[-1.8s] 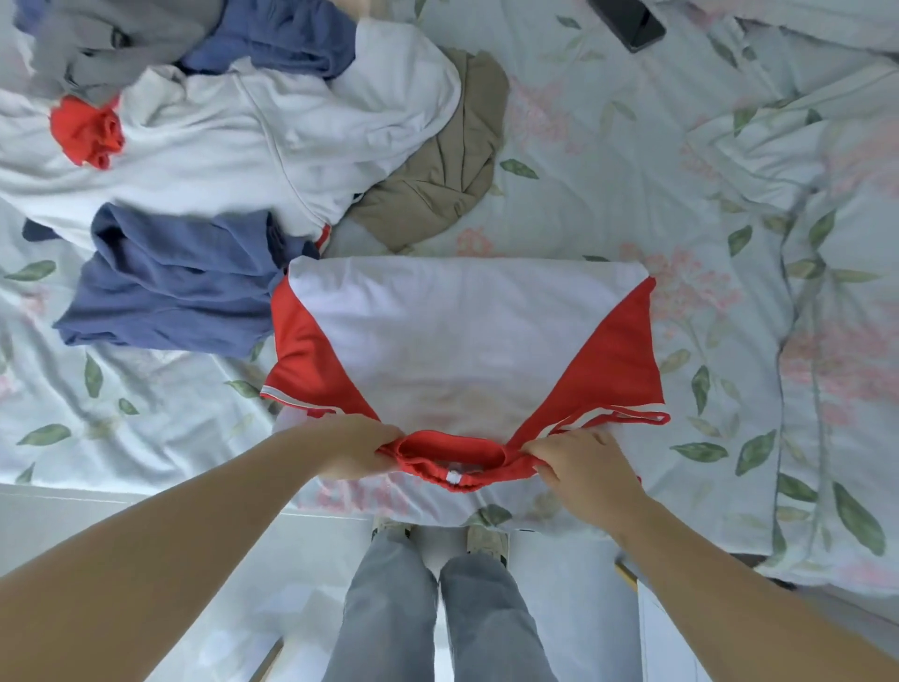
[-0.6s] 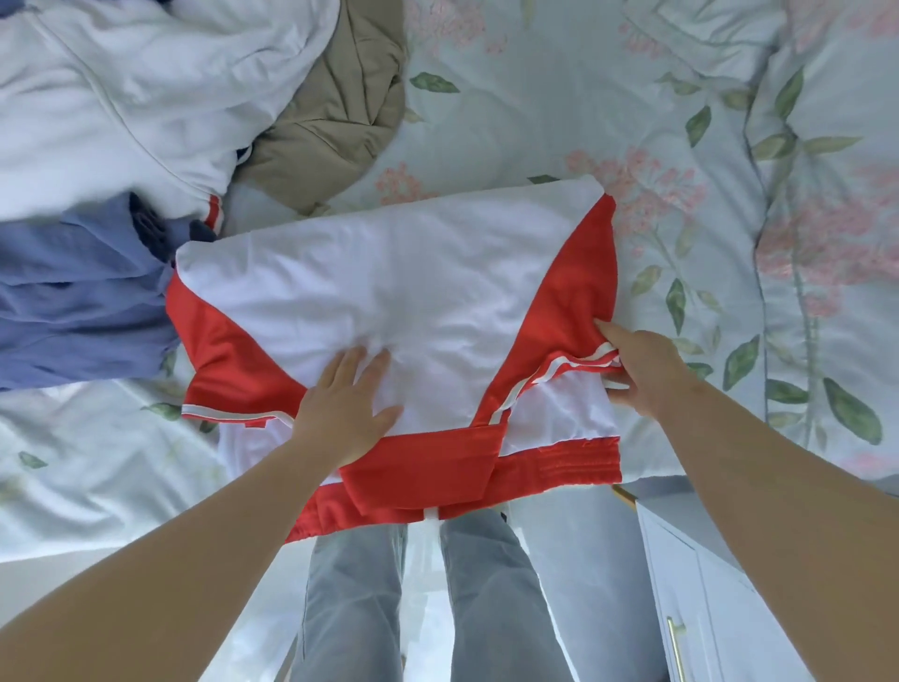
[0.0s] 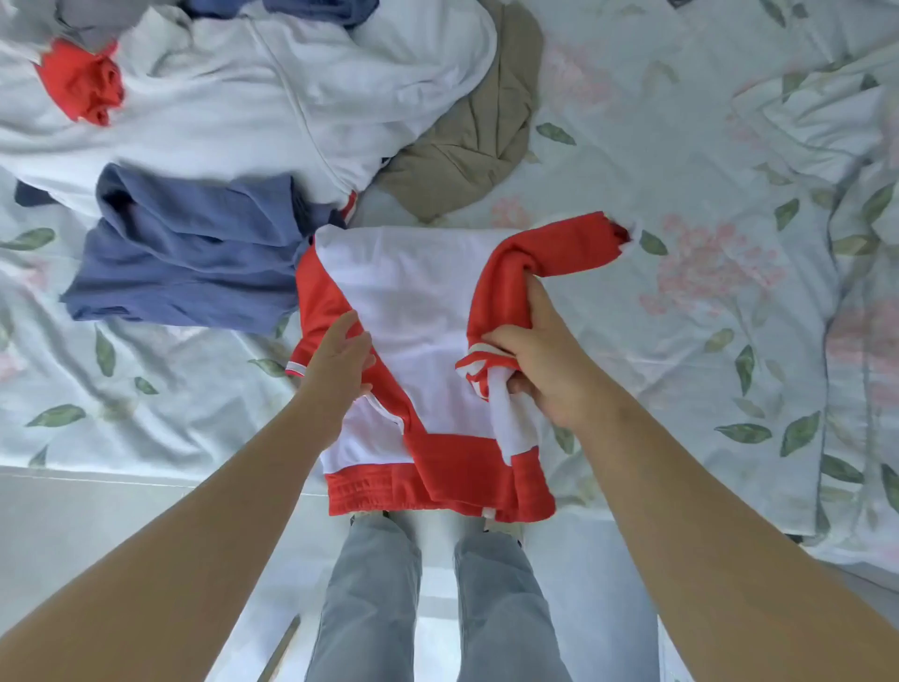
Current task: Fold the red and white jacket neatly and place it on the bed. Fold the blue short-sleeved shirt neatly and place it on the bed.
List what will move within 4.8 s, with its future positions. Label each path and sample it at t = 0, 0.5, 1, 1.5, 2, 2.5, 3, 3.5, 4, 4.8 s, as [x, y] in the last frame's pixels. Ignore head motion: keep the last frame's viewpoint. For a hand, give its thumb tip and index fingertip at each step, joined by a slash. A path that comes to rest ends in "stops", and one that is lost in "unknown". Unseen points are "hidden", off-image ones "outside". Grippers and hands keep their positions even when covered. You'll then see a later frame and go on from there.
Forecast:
red and white jacket: hidden [28, 356] [139, 297] [203, 241] [819, 116] outside outside hidden hidden hidden
blue short-sleeved shirt: [190, 253] [190, 253] [190, 253] [190, 253] [190, 253] [190, 253] [190, 253] [190, 253] [190, 253] [214, 220]
left hand: [369, 332]/[360, 309] [357, 358]/[330, 343] [350, 346]/[283, 330] [356, 325]/[354, 325] [553, 276]/[525, 272] [749, 255]/[670, 216] [693, 286]/[669, 246] [471, 250]/[464, 208] [237, 292]/[223, 251] [78, 98]/[117, 119]
right hand: [482, 337]/[492, 261] [432, 369]/[429, 348] [433, 360]/[482, 344] [451, 341]/[468, 327] [646, 296]/[658, 278] [847, 274]/[878, 260] [765, 336]/[791, 304] [538, 260]/[554, 224] [317, 257]/[336, 224] [223, 184]/[237, 156]

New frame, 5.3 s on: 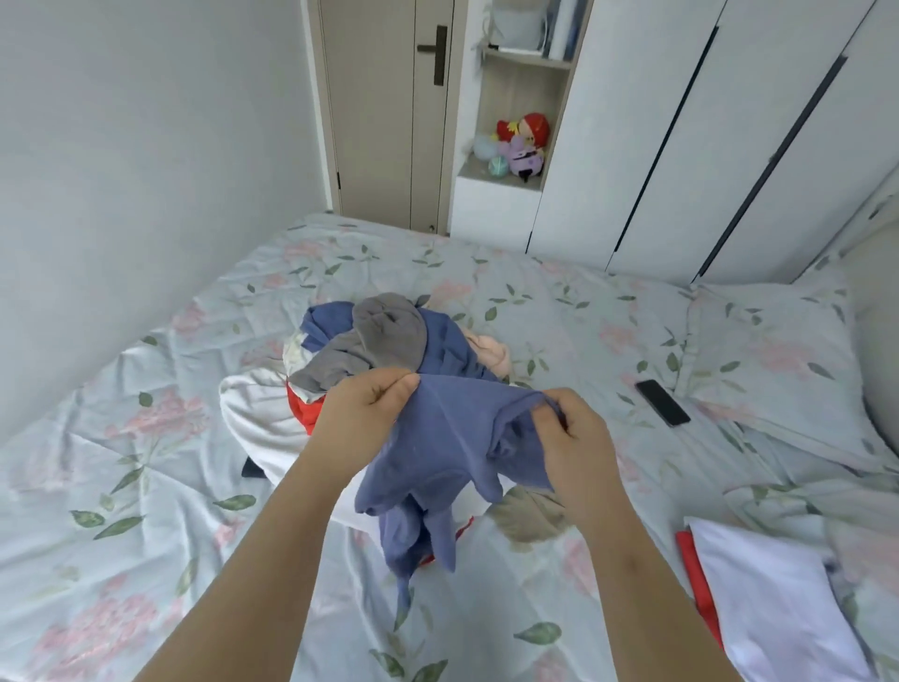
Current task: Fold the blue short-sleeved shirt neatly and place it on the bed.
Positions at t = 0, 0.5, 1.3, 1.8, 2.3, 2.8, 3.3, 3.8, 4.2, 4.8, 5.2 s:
blue short-sleeved shirt: [442, 450] [503, 528] [435, 443] [448, 466] [474, 465] [506, 494] [454, 506] [467, 469] [443, 447] [444, 455] [462, 478]
left hand: [410, 373]/[418, 402] [507, 444]/[501, 441] [392, 314]/[414, 327] [346, 295]/[360, 301] [463, 400]/[481, 360] [482, 436]/[476, 446] [457, 435]/[451, 424] [385, 349]/[395, 355] [355, 274]/[355, 284] [354, 295]/[348, 314] [426, 325]/[415, 344]
right hand: [536, 404]/[529, 419] [523, 367]/[525, 404] [540, 400]/[530, 408] [601, 374]/[581, 362] [557, 349]/[561, 363] [591, 373]/[587, 376] [520, 423]/[533, 433] [637, 379]/[623, 374] [596, 418]/[594, 415] [597, 368]/[626, 396] [540, 390]/[548, 395]

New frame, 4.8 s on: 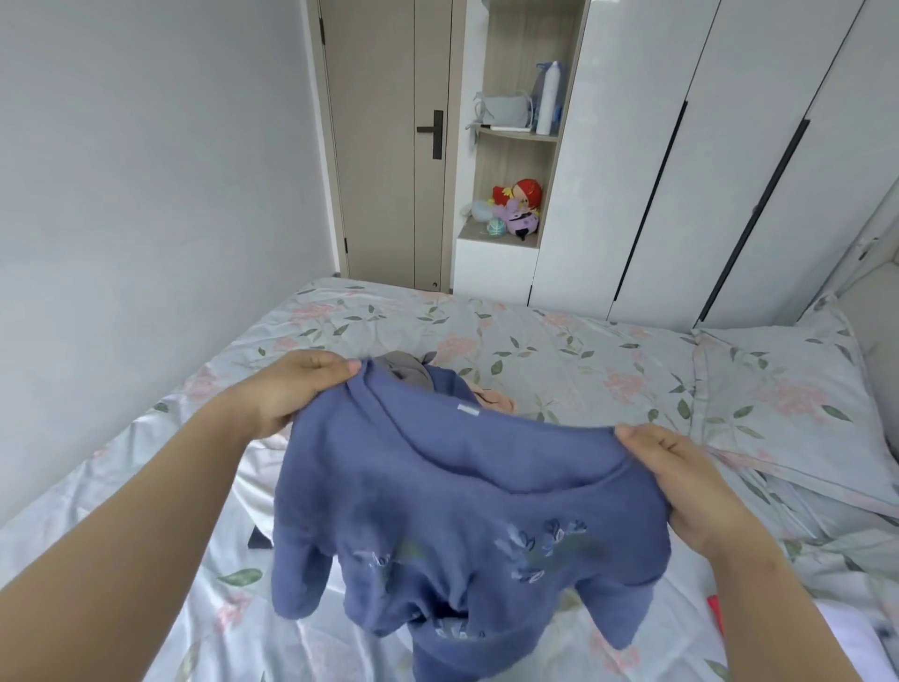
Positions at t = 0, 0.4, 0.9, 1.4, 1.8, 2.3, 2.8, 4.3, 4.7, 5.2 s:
blue short-sleeved shirt: [457, 520] [476, 544] [467, 574] [465, 583] [473, 572] [497, 522] [511, 532] [515, 504] [523, 542] [534, 556]
left hand: [364, 364]/[360, 384] [434, 389]/[424, 409] [504, 477]/[507, 441] [482, 469]/[487, 439] [495, 480]/[479, 460] [474, 457]/[484, 434] [469, 468]/[458, 468] [441, 456]/[421, 454] [450, 465]/[428, 472] [438, 480]/[458, 458]
right hand: [605, 427]/[636, 455] [549, 452]/[558, 457] [520, 459]/[502, 442] [502, 478]/[500, 463] [502, 449]/[524, 455] [537, 394]/[537, 402] [549, 391]/[543, 396] [595, 372]/[585, 368] [608, 407]/[595, 404] [587, 408]/[570, 409]

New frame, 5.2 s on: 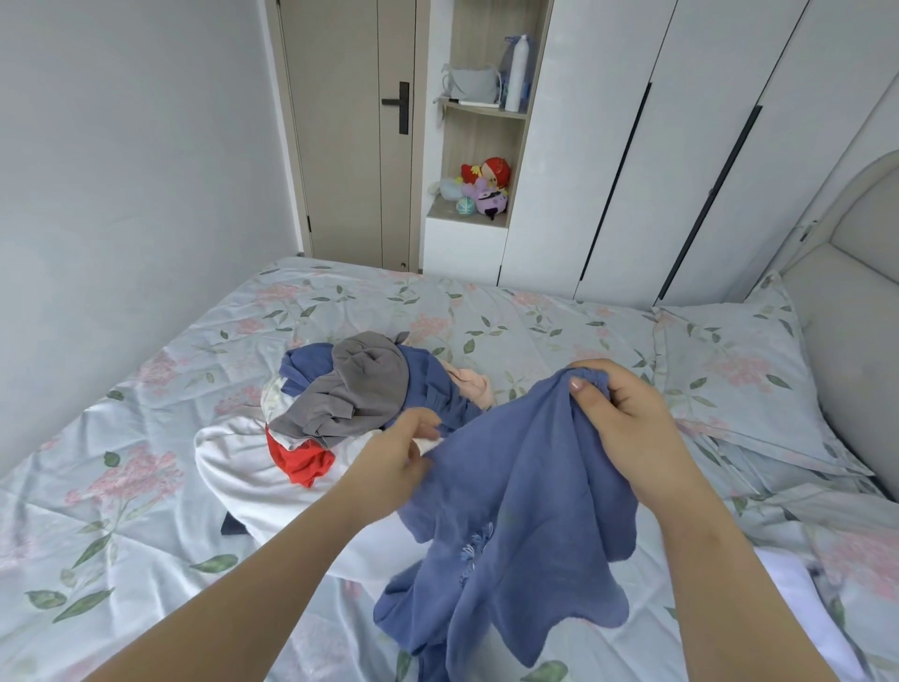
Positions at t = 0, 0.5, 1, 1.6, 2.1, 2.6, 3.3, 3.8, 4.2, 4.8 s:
blue short-sleeved shirt: [520, 520] [520, 546] [503, 517] [525, 527] [509, 528] [492, 529] [516, 508] [546, 499] [601, 494] [785, 446]
left hand: [423, 454]/[443, 432] [487, 499]/[481, 501] [445, 462]/[447, 446] [449, 466]/[453, 475] [469, 494]/[478, 497] [448, 514]/[446, 508] [428, 481]/[436, 446] [437, 401]/[440, 389] [496, 355]/[484, 363] [595, 306]/[616, 312]
right hand: [569, 377]/[554, 378] [560, 387]/[546, 388] [547, 371]/[534, 376] [573, 374]/[561, 381] [536, 379]/[547, 399] [489, 413]/[487, 420] [583, 386]/[579, 391] [672, 479]/[661, 450] [752, 411]/[753, 423] outside

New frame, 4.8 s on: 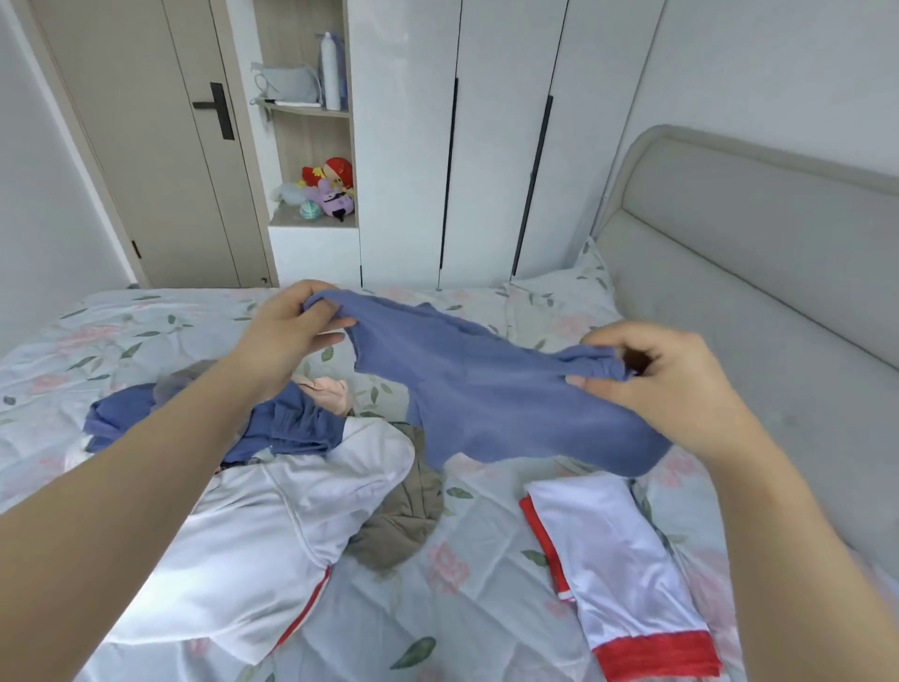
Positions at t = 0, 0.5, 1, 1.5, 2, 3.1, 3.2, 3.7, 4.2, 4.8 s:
blue short-sleeved shirt: [485, 394] [452, 664] [463, 672] [471, 635] [469, 598] [469, 575] [470, 578] outside [456, 674] [483, 631]
left hand: [331, 297]/[348, 300] outside outside outside/[429, 679] outside outside/[421, 672] outside/[418, 681] outside [447, 577]/[436, 556] [462, 566]/[459, 564]
right hand: [577, 378]/[572, 365] outside outside outside outside outside/[494, 674] outside outside [533, 603]/[540, 599] [531, 599]/[530, 594]

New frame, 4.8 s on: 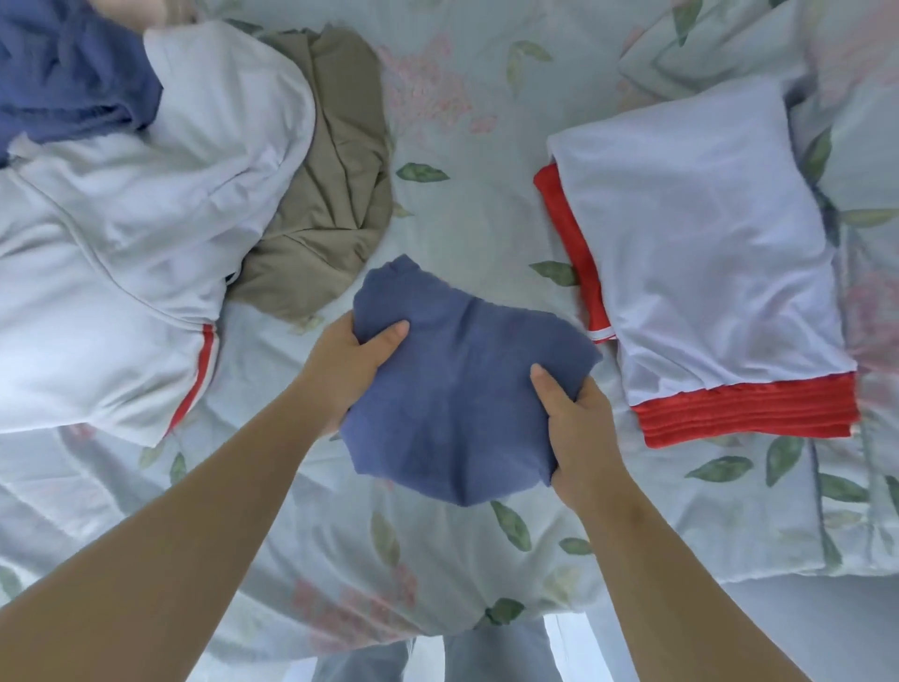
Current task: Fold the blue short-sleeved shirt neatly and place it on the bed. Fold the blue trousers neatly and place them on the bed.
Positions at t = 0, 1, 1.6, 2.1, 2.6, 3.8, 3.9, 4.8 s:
blue short-sleeved shirt: [461, 387] [699, 261] [675, 251] [675, 251] [675, 251] [675, 251] [675, 251] hidden
blue trousers: [70, 73] [70, 73] [70, 73] [70, 73] [73, 75] outside outside hidden
left hand: [407, 320]/[404, 314] [538, 337]/[538, 286] [178, 354]/[178, 318] [32, 251]/[7, 201] [57, 257]/[53, 219] unknown
right hand: [533, 363]/[532, 354] [616, 380]/[635, 355] [240, 347]/[251, 324] [92, 215]/[98, 189] [118, 143]/[128, 148] outside unknown

